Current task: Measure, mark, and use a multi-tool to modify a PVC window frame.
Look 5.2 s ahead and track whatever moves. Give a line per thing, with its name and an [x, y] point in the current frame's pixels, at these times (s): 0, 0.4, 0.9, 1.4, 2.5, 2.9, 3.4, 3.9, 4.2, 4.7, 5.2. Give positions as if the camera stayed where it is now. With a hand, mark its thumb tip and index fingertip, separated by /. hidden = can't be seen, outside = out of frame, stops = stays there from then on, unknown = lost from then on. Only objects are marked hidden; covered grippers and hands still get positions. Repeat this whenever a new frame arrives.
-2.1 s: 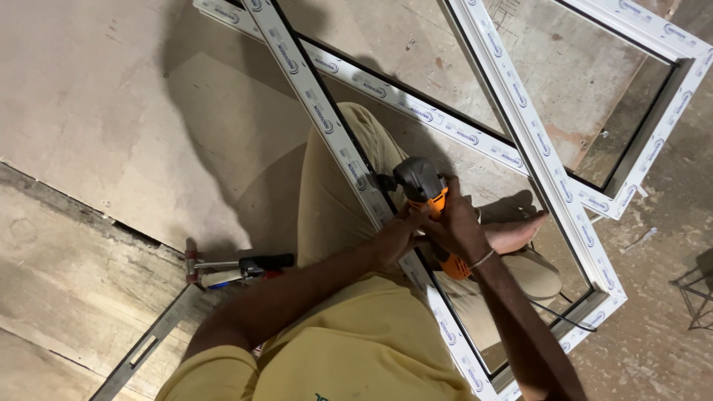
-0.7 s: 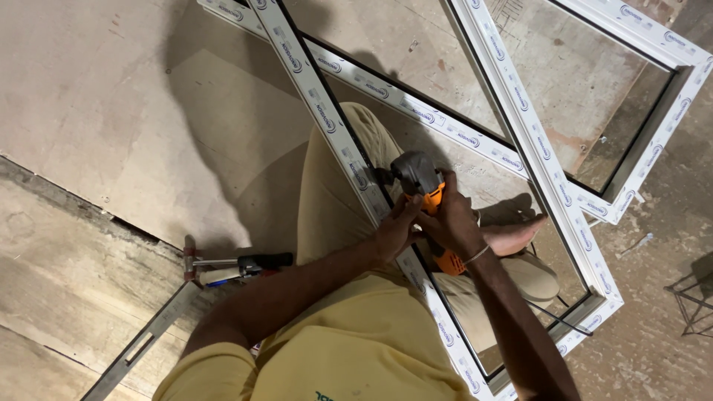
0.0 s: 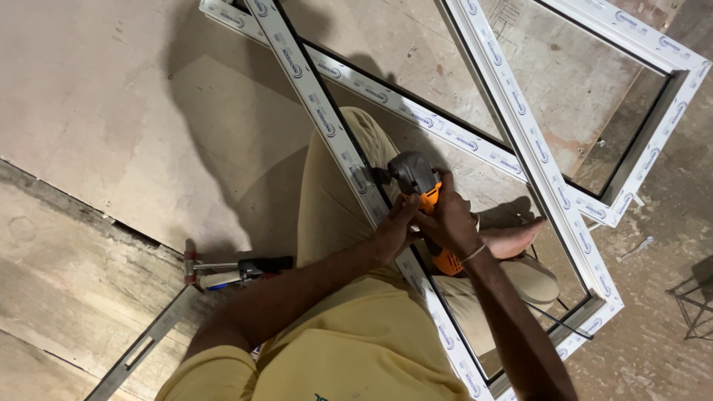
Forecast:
orange and grey oscillating multi-tool: [428, 203] [427, 202] [426, 201] [426, 203] [430, 207] [438, 218] [444, 221] [443, 221] [434, 206] [423, 196] [451, 222]
left hand: [412, 198]/[422, 201] [411, 198]/[421, 197] [410, 197]/[422, 202] [408, 196]/[423, 199] [411, 209]/[425, 205] [424, 223]/[434, 215] [432, 229]/[443, 220] [433, 230]/[444, 217] [421, 218]/[429, 202] [410, 209]/[423, 203] [432, 251]/[442, 215]
right hand: [409, 208]/[438, 168] [409, 209]/[436, 168] [408, 206]/[438, 171] [408, 209]/[434, 168] [414, 214]/[434, 171] [425, 227]/[443, 181] [428, 232]/[448, 187] [429, 232]/[449, 185] [417, 214]/[437, 171] [404, 199]/[429, 158] [430, 229]/[446, 186]

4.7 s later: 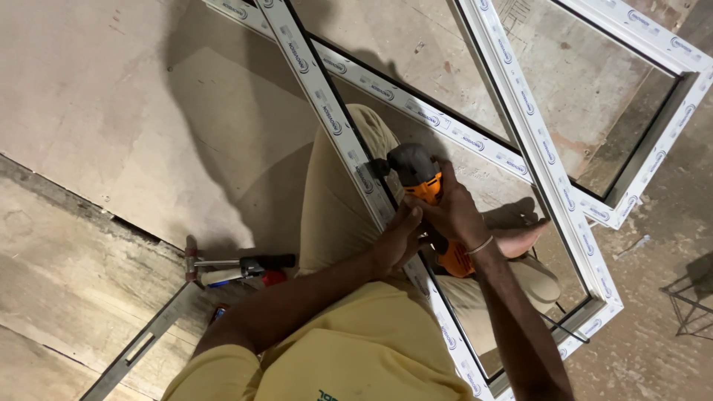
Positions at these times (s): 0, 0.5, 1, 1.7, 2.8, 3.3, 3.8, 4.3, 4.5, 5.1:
orange and grey oscillating multi-tool: [429, 195] [458, 222] [450, 226] stops
left hand: [416, 208]/[429, 203] [438, 251]/[448, 215] [429, 235]/[445, 231] [426, 228]/[444, 230] [429, 229]/[445, 224] stops
right hand: [410, 199]/[436, 157] [436, 229]/[453, 186] [433, 230]/[456, 184] stops

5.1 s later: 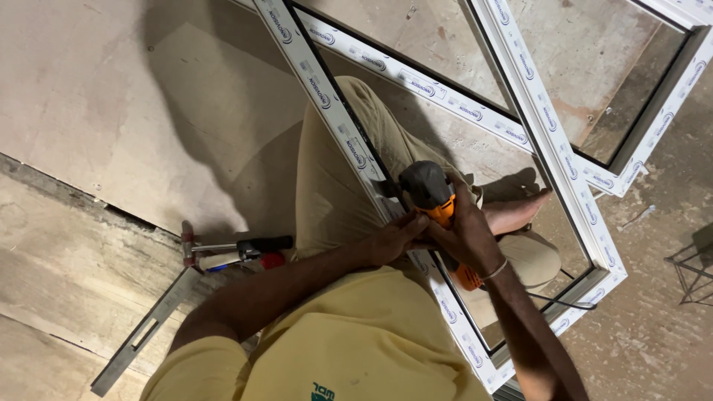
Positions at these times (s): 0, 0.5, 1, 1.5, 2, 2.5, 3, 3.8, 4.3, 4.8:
orange and grey oscillating multi-tool: [441, 214] [440, 214] [439, 213] [438, 212] [437, 210] [435, 209] [434, 208] stops
left hand: [422, 219]/[440, 214] [422, 218]/[439, 214] [420, 217]/[439, 212] [418, 212]/[439, 212] [418, 208]/[441, 214] [416, 207]/[439, 210] [416, 206]/[438, 211] [413, 205]/[436, 210] stops
right hand: [424, 221]/[448, 176] [424, 221]/[447, 173] [422, 220]/[445, 173] [421, 220]/[445, 170] [422, 220]/[445, 170] [420, 219]/[444, 168] [417, 217]/[443, 167] [417, 214]/[442, 164] stops

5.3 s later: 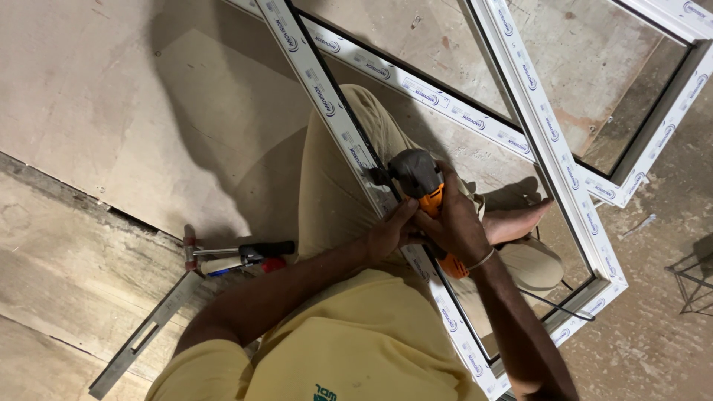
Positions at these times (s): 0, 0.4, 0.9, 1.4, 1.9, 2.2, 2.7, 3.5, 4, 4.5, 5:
left hand: [412, 202]/[434, 208] [411, 200]/[434, 206] [408, 198]/[434, 206] [407, 196]/[432, 202] [405, 195]/[432, 202] [405, 195]/[431, 201] [406, 193]/[434, 203] [405, 190]/[433, 197] stops

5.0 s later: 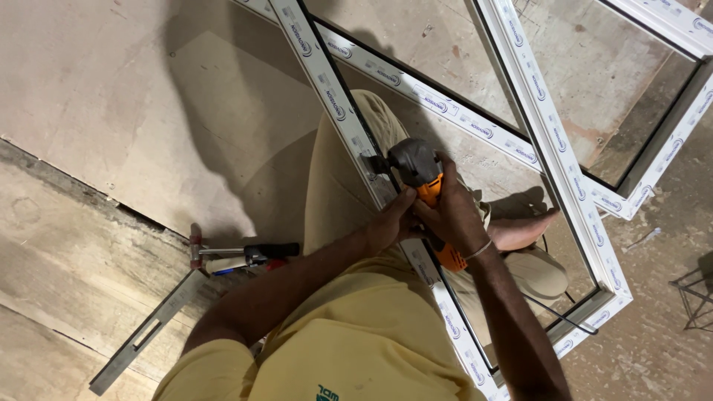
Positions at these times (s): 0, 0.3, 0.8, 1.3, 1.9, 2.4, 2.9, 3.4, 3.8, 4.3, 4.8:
orange and grey oscillating multi-tool: [429, 194] [428, 193] [429, 193] [428, 193] [435, 207] [444, 220] stops
left hand: [408, 189]/[435, 198] [407, 188]/[434, 197] [407, 187]/[436, 197] [405, 187]/[436, 198] [417, 207]/[436, 214] [425, 221]/[441, 227] [429, 223]/[444, 226] [431, 224]/[445, 226] [431, 224]/[445, 230] stops
right hand: [414, 200]/[440, 151] [413, 199]/[439, 150] [412, 199]/[440, 151] [412, 198]/[437, 150] [417, 215]/[443, 169] [426, 229]/[450, 181] [428, 229]/[453, 181] stops

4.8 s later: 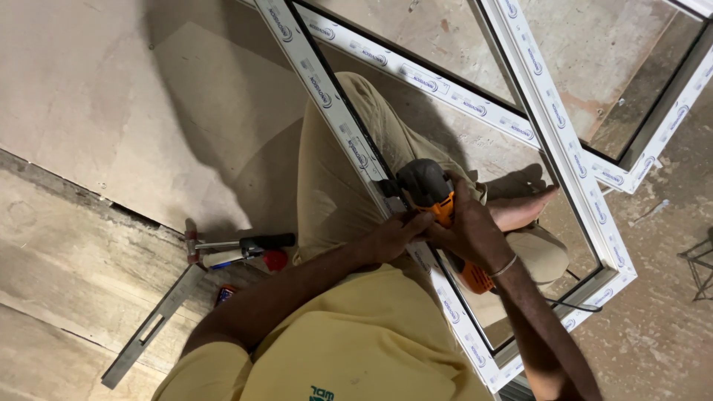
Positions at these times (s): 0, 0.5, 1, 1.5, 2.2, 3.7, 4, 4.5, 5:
left hand: [426, 216]/[441, 223] [426, 215]/[442, 222] [428, 215]/[442, 219] [427, 215]/[441, 219] [427, 213]/[442, 220] [430, 216]/[441, 224] [429, 216]/[440, 221] [421, 202]/[434, 216] [421, 201]/[437, 217]

